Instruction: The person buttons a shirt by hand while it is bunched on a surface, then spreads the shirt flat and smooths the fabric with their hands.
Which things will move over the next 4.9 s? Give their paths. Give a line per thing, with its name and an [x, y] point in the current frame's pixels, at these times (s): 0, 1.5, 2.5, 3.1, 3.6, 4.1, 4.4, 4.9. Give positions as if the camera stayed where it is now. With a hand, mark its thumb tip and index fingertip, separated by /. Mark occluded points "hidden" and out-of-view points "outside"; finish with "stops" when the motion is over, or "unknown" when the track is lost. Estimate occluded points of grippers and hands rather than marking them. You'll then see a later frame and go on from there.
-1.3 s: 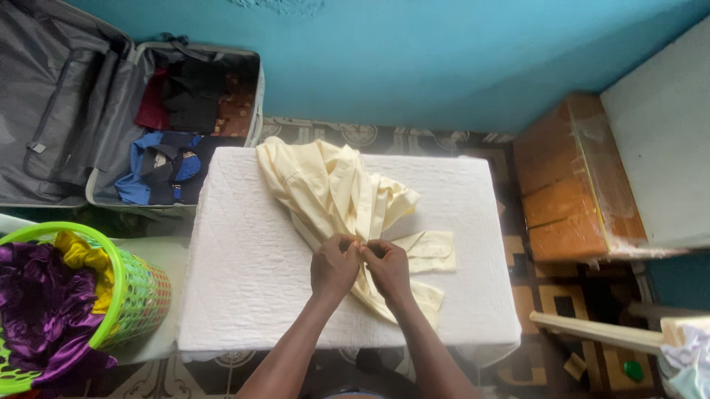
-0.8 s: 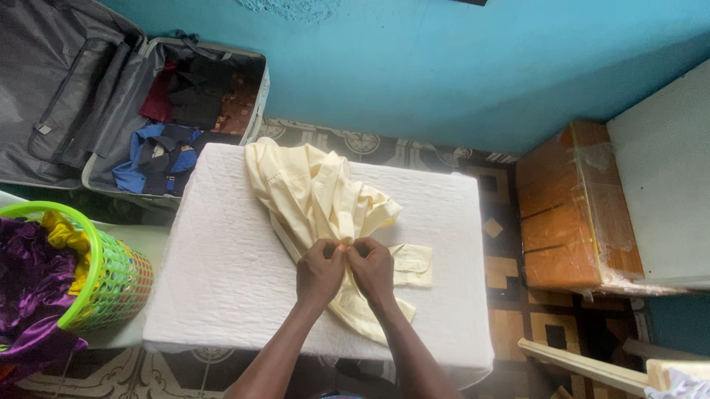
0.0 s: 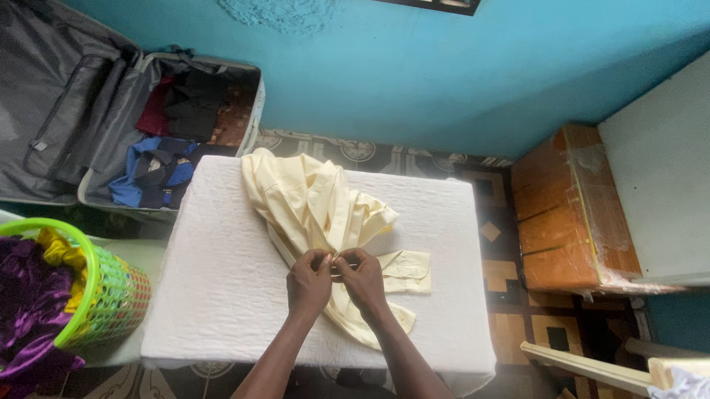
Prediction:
left hand: [328, 256]/[328, 257] [336, 243]/[339, 246] [337, 258]/[335, 264] [342, 279]/[334, 285] [341, 304]/[335, 309] [338, 261]/[330, 262] [326, 259]/[316, 262] [334, 263]/[328, 265]
right hand: [336, 258]/[335, 259] [340, 252]/[343, 249] [347, 260]/[345, 264] [347, 263]/[350, 256] [341, 277]/[352, 268] [346, 260]/[345, 262] [358, 251]/[363, 257] [342, 270]/[341, 259]

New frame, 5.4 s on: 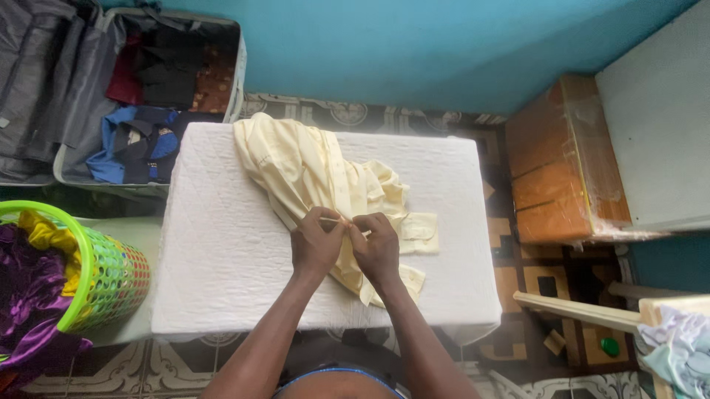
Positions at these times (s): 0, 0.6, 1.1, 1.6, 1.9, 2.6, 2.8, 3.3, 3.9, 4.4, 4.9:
cream long-sleeved button-up shirt: [328, 199] [332, 196] [334, 199] [331, 207] [331, 208] [330, 198] [330, 197] [329, 195] [326, 210] [332, 215] [332, 208]
left hand: [344, 223]/[335, 218] [346, 219]/[338, 211] [349, 215]/[347, 216] [344, 221]/[342, 221] [344, 223]/[344, 226] [341, 217]/[341, 217] [341, 216]/[342, 217] [344, 214]/[340, 214] [356, 256]/[349, 257] [336, 241]/[335, 234] [345, 237]/[336, 233]

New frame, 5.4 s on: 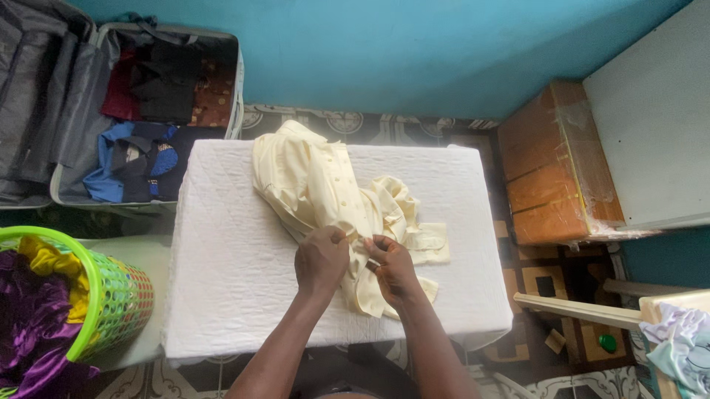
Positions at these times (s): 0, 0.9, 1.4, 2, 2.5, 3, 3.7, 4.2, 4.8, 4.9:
cream long-sleeved button-up shirt: [343, 215] [354, 229] [359, 235] [352, 224] [348, 223] [347, 223] [349, 239] [350, 234] [349, 218] [349, 218]
left hand: [343, 239]/[341, 237] [368, 246]/[364, 245] [369, 249]/[363, 248] [362, 238]/[363, 241] [358, 245]/[360, 248] [360, 246]/[361, 249] [382, 314]/[375, 308] [355, 260]/[348, 260] [355, 242]/[348, 240] [355, 239]/[349, 240]
right hand: [367, 243]/[363, 242] [369, 244]/[368, 242] [379, 251]/[368, 245] [368, 251]/[373, 241] [369, 249]/[371, 247] [373, 246]/[363, 254] [368, 267]/[370, 254] [365, 253]/[366, 249] [366, 239]/[363, 238] [364, 240]/[361, 237]

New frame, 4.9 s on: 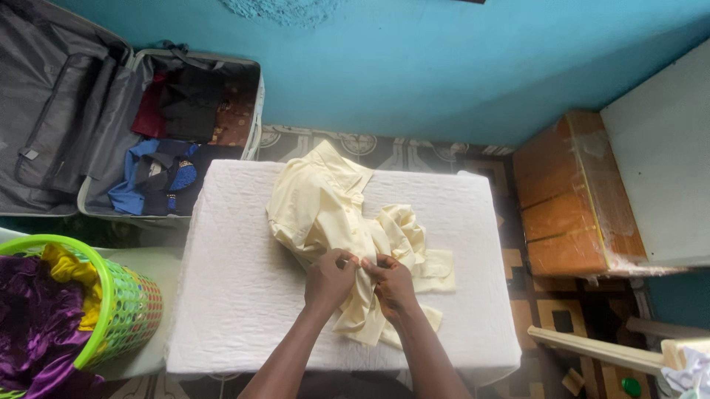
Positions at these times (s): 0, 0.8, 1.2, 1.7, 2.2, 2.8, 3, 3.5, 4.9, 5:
left hand: [356, 259]/[350, 259] [359, 266]/[353, 266] [368, 263]/[364, 262] [369, 263]/[366, 261] [365, 234]/[361, 233] [365, 227]/[364, 221] [364, 232]/[365, 226] [362, 229]/[357, 229] [355, 244]/[349, 231] [352, 245]/[345, 232]
right hand: [365, 260]/[363, 257] [363, 266]/[366, 266] [367, 260]/[370, 265] [374, 256]/[377, 256] [366, 233]/[365, 235] [372, 227]/[371, 225] [370, 232]/[371, 233] [370, 235]/[372, 233] [364, 244]/[360, 248] [364, 249]/[358, 253]

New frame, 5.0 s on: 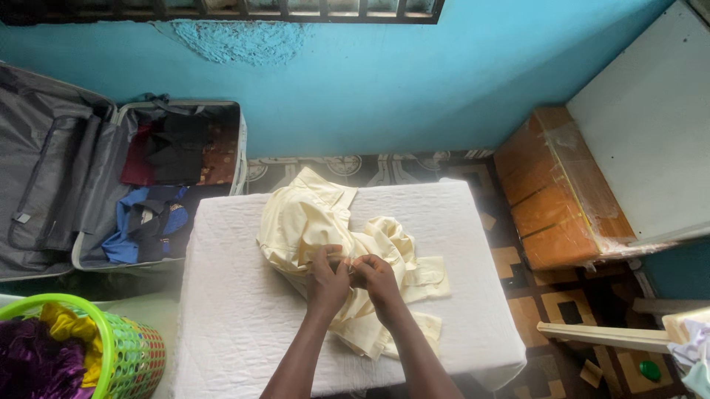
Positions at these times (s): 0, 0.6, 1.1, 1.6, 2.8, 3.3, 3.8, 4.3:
cream long-sleeved button-up shirt: [343, 256] [352, 260] [355, 268] [355, 264] [350, 261] [350, 261] [354, 261] [355, 263]
left hand: [347, 260]/[339, 248] [330, 260]/[334, 264] [339, 276]/[350, 280] [328, 267]/[319, 258] [357, 259]/[351, 263] [353, 261]/[348, 265] [355, 258]/[349, 264] [352, 257]/[347, 259]
right hand: [359, 262]/[355, 267] [344, 304]/[346, 304] [349, 271]/[354, 278] [355, 261]/[353, 262] [358, 261]/[358, 262] [356, 264]/[355, 264] [359, 255]/[359, 253] [358, 257]/[354, 258]

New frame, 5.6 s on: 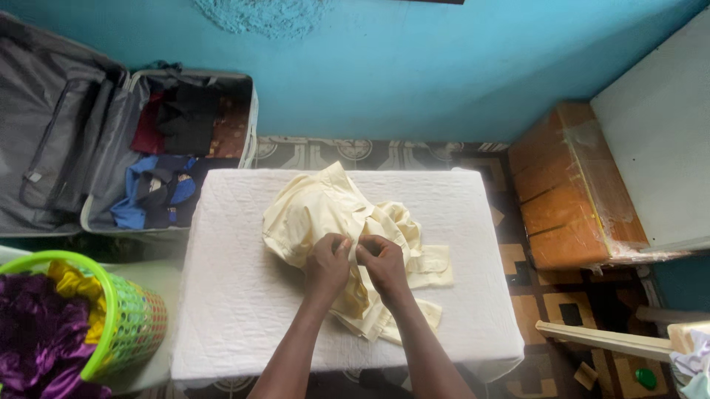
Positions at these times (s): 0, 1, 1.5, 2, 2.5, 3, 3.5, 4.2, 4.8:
cream long-sleeved button-up shirt: [348, 244] [351, 247] [348, 251] [347, 255] [344, 253] [349, 258] [352, 260] [349, 254] [349, 250]
left hand: [347, 240]/[344, 241] [343, 238]/[342, 243] [342, 244]/[341, 249] [359, 279]/[358, 285] [343, 244]/[341, 243] [346, 247]/[341, 248] [346, 244]/[342, 247] [349, 238]/[347, 240] [346, 238]/[347, 243]

